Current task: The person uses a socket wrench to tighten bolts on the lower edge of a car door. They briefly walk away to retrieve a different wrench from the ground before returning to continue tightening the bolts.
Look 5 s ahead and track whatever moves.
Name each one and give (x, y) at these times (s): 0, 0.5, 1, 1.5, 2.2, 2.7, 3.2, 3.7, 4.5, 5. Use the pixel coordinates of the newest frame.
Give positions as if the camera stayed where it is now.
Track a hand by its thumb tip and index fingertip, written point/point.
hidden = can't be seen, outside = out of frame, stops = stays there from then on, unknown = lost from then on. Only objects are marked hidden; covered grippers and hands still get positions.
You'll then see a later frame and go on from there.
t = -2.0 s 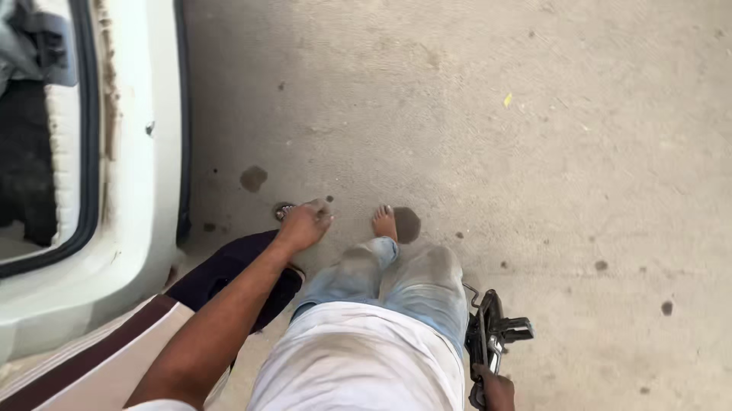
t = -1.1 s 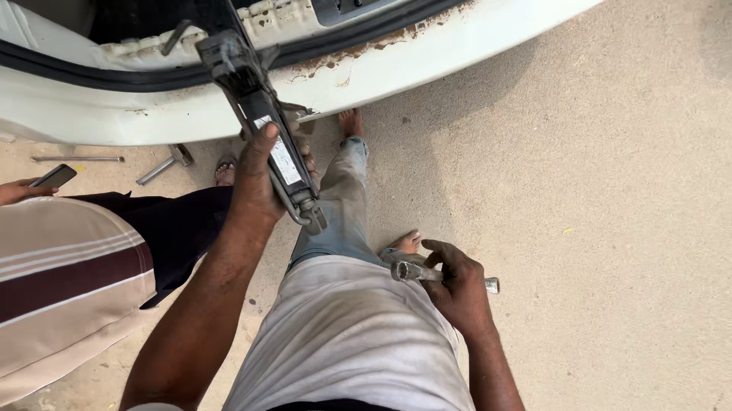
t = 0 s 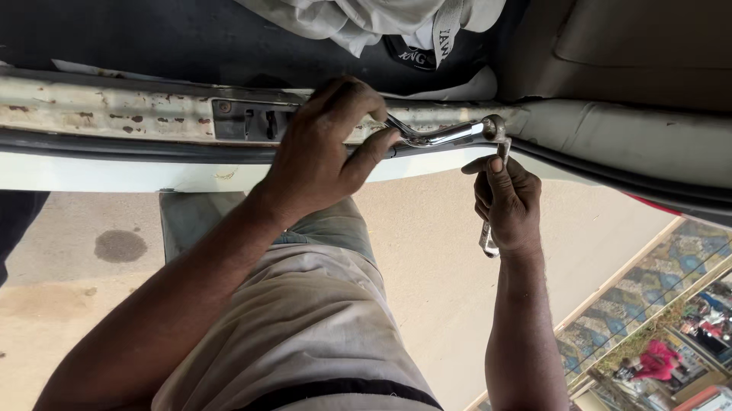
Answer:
long offset ring spanner: (496, 188) (451, 196) (434, 233) (393, 234) (346, 117) (463, 142) (344, 181) (526, 86) (501, 155) (486, 196)
chrome L-shaped socket wrench: (435, 138) (441, 106) (451, 128) (468, 141) (431, 175) (439, 97) (440, 154) (443, 84) (439, 129) (446, 121)
left hand: (388, 129)/(372, 110) (480, 98)/(450, 113) (487, 111)/(460, 128) (509, 117)/(479, 125) (446, 131)/(450, 142) (429, 84)/(435, 105) (425, 150)/(419, 132) (445, 120)/(433, 117) (449, 99)/(463, 98) (405, 168)/(434, 138)
right hand: (494, 158)/(465, 172) (436, 233)/(424, 236) (409, 316)/(394, 273) (272, 331)/(312, 263) (206, 88)/(235, 75) (507, 181)/(489, 190) (211, 173)/(235, 179) (603, 73)/(588, 71) unknown

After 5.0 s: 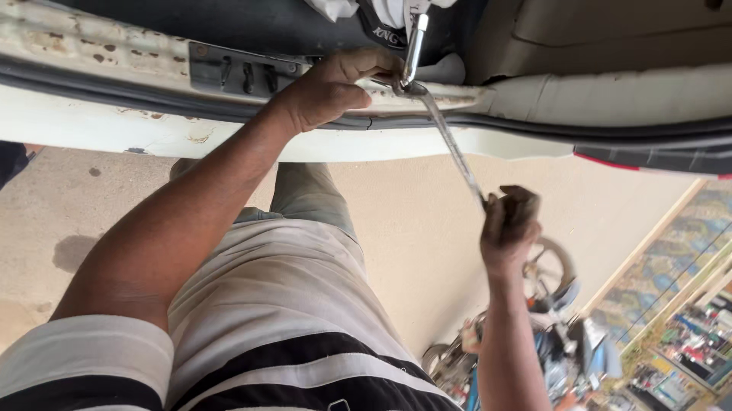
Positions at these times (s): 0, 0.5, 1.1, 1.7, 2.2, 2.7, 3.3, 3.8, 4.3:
long offset ring spanner: (454, 153) (419, 157) (461, 88) (474, 69) (351, 178) (383, 171) (409, 166) (396, 165) (375, 164)
chrome L-shaped socket wrench: (411, 62) (404, 21) (404, 51) (413, 42) (425, 95) (376, 67) (416, 67) (424, 79) (431, 90)
left hand: (375, 105)/(400, 77) (416, 75)/(409, 29) (425, 91)/(413, 28) (417, 70)/(406, 22) (432, 97)/(421, 59) (405, 100)/(404, 80) (422, 60)/(425, 47) (416, 72)/(406, 66) (440, 128)/(430, 76)
right hand: (497, 190)/(504, 186) (430, 248)/(418, 248) (490, 91)/(504, 91) (492, 100)/(513, 111) (284, 265)/(292, 252) unknown

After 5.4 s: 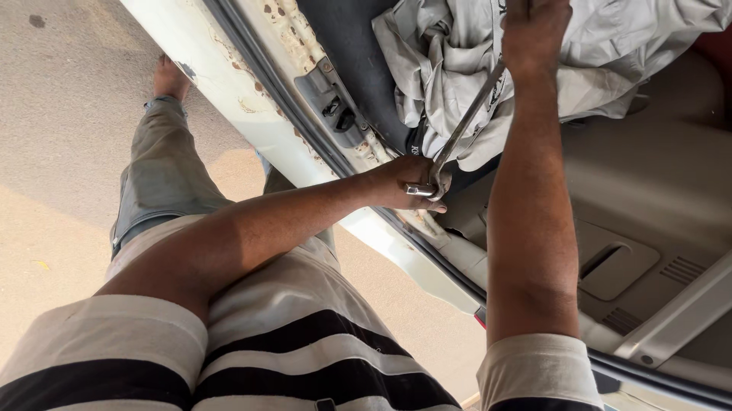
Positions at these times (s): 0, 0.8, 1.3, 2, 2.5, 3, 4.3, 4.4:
long offset ring spanner: (471, 112) (391, 245) (399, 237) (414, 250) (384, 241) (486, 129) (494, 113) (494, 112)
chrome L-shaped socket wrench: (423, 190) (437, 195) (451, 192) (438, 187) (439, 211) (425, 182) (423, 195) (422, 182)
left hand: (437, 212)/(431, 194) (428, 206)/(421, 192) (445, 207)/(429, 191) (434, 194)/(448, 182) (441, 209)/(444, 194) (443, 189)/(441, 196) (446, 177)/(448, 195) (445, 155)/(446, 191)
right hand: (530, 9)/(523, 18) (296, 299)/(317, 277) (295, 300)/(332, 309) (370, 294)/(403, 278) (294, 279)/(311, 251) (565, 47)/(560, 65) unknown

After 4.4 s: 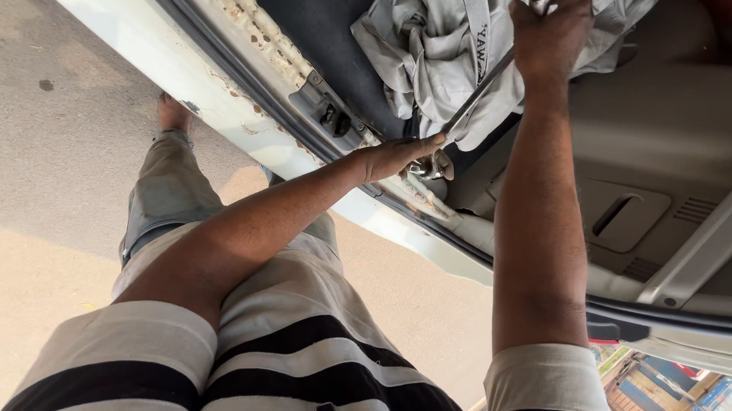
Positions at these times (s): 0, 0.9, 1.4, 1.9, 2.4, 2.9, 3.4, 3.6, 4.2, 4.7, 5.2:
long offset ring spanner: (480, 88) (393, 213) (473, 99) (426, 238) (353, 150) (483, 118) (408, 241) (392, 207) (483, 102) (424, 237) (457, 209)
chrome L-shaped socket wrench: (422, 169) (441, 196) (432, 165) (438, 172) (440, 186) (432, 158) (442, 176) (441, 187) (426, 156) (438, 170) (441, 164)
left hand: (439, 139)/(448, 173) (429, 234)/(456, 198) (451, 150)/(450, 170) (418, 192)/(435, 173) (428, 198)/(450, 170) (434, 127)/(448, 159) (420, 214)/(438, 168) (428, 216)/(444, 165) (441, 126)/(445, 131) (407, 191)/(424, 171) (440, 179)/(435, 179)
right hand: (540, 22)/(550, 9) (298, 265)/(320, 222) (473, 43)/(498, 41) (391, 292)/(392, 309) (296, 177)/(317, 149) (490, 89)/(501, 97) (345, 301)/(351, 305) (311, 239)/(328, 217) (507, 50)/(517, 57) (391, 287)/(395, 308) (348, 83)/(367, 69)

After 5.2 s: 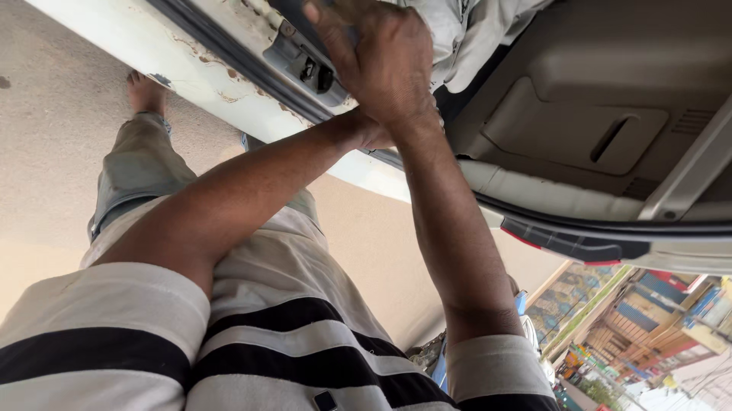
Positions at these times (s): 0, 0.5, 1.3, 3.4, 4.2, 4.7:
long offset ring spanner: (452, 153) (481, 122) (359, 167) (446, 42) (399, 169) (395, 163)
chrome L-shaped socket wrench: (432, 108) (434, 101) (439, 103) (415, 113) (436, 138) (414, 121)
left hand: (432, 122)/(426, 125) (412, 109)/(426, 105) (440, 136)/(418, 106) (432, 98)/(434, 121) (422, 182)/(447, 133) (442, 114)/(438, 115)
right hand: (323, 25)/(342, 8) (514, 114)/(507, 137) (356, 141)/(370, 165) outside (289, 224)/(383, 162) unknown

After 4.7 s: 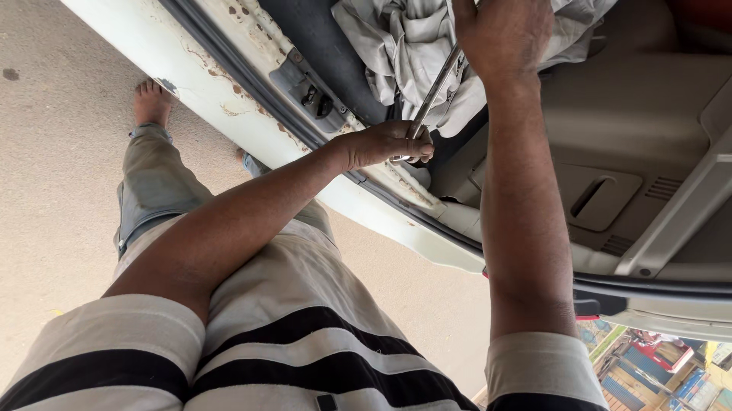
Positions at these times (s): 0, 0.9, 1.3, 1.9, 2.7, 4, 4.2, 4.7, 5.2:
long offset ring spanner: (382, 186) (375, 174) (392, 194) (411, 217) hidden (444, 89) (468, 151) (384, 211) (435, 95)
chrome L-shaped socket wrench: (406, 156) (421, 174) (408, 155) (426, 156) (412, 148) (405, 147) (421, 134) (427, 167) (427, 164)
left hand: (433, 152)/(429, 154) (405, 205)/(423, 160) (429, 138)/(424, 157) (404, 161)/(420, 154) (423, 131)/(422, 158) (419, 126)/(423, 150) (423, 130)/(416, 161) (406, 203)/(436, 158) (433, 138)/(436, 145)

